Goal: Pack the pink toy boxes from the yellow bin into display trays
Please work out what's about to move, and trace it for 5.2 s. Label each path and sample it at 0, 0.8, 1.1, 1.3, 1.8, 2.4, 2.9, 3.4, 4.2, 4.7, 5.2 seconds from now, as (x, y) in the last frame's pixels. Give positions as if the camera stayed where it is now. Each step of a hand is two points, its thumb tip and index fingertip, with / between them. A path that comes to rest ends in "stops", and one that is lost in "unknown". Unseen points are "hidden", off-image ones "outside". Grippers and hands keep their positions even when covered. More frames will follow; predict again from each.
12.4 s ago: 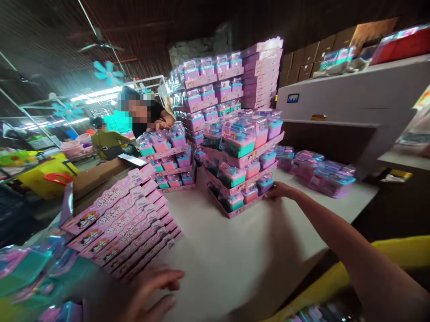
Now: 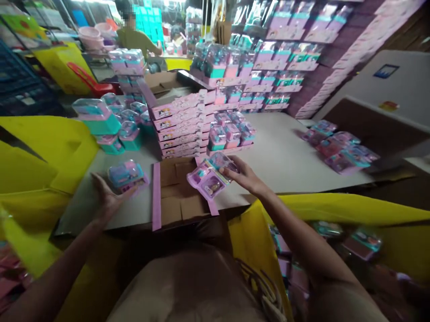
pink cardboard display tray: (183, 191) (183, 191) (173, 193) (180, 198) (184, 199) (183, 197) (179, 198) (183, 198) (187, 199) (183, 197) (183, 197)
pink and blue toy box: (211, 176) (193, 196) (198, 150) (183, 164) (187, 165) (187, 164) (183, 165) (181, 169) (181, 169) (185, 161) (194, 164)
pink and blue toy box: (127, 176) (126, 180) (126, 180) (126, 180) (126, 180) (126, 180) (119, 177) (156, 154) (168, 169) (163, 167) (171, 169)
left hand: (138, 185)/(100, 163) (192, 212)/(190, 186) (202, 201)/(191, 176) (215, 212)/(210, 186) (185, 177)/(170, 156) (185, 178)/(174, 156) (125, 182)/(119, 163) unknown
right hand: (218, 170)/(220, 162) (191, 218)/(193, 176) (200, 163)/(205, 138) (186, 171)/(184, 148) (201, 176)/(203, 170) (200, 178)/(205, 167) (180, 174)/(176, 165) (159, 161)/(162, 132) (170, 174)/(162, 154) (185, 169)/(177, 146) (200, 154)/(199, 148)

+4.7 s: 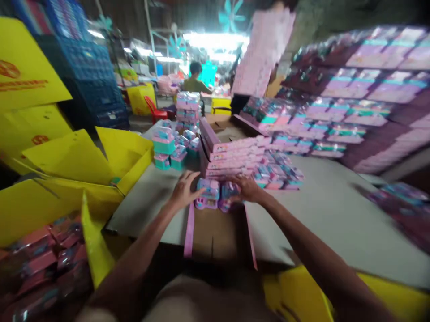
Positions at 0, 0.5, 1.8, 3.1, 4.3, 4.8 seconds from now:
pink and blue toy box: (230, 193) (236, 198) (236, 196) (232, 207) (232, 201) (231, 198)
left hand: (200, 189)/(199, 175) (224, 200)/(228, 182) (234, 199)/(236, 184) (222, 200)/(238, 194) (228, 201)/(239, 187) (232, 201)/(239, 184)
right hand: (225, 201)/(221, 176) (243, 189)/(242, 183) (243, 200)/(241, 201) (245, 202)/(246, 200) (239, 202)/(238, 203) (244, 204)/(242, 209)

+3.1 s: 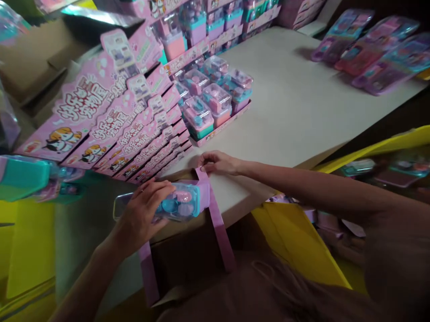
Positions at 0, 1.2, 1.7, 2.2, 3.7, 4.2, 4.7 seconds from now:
pink cardboard display tray: (185, 243) (179, 238) (186, 237) (181, 249) (183, 236) stops
pink and blue toy box: (183, 201) (181, 188) (180, 183) (171, 184) (180, 183) (178, 187) (178, 187)
left hand: (164, 206)/(176, 188) (174, 197)/(175, 169) (180, 193)/(174, 161) unknown
right hand: (200, 171)/(199, 168) (195, 172)/(195, 173) (200, 174)/(201, 180) (207, 216)/(204, 197) (200, 193)/(196, 176) (197, 170)/(191, 166) (199, 185)/(191, 172)

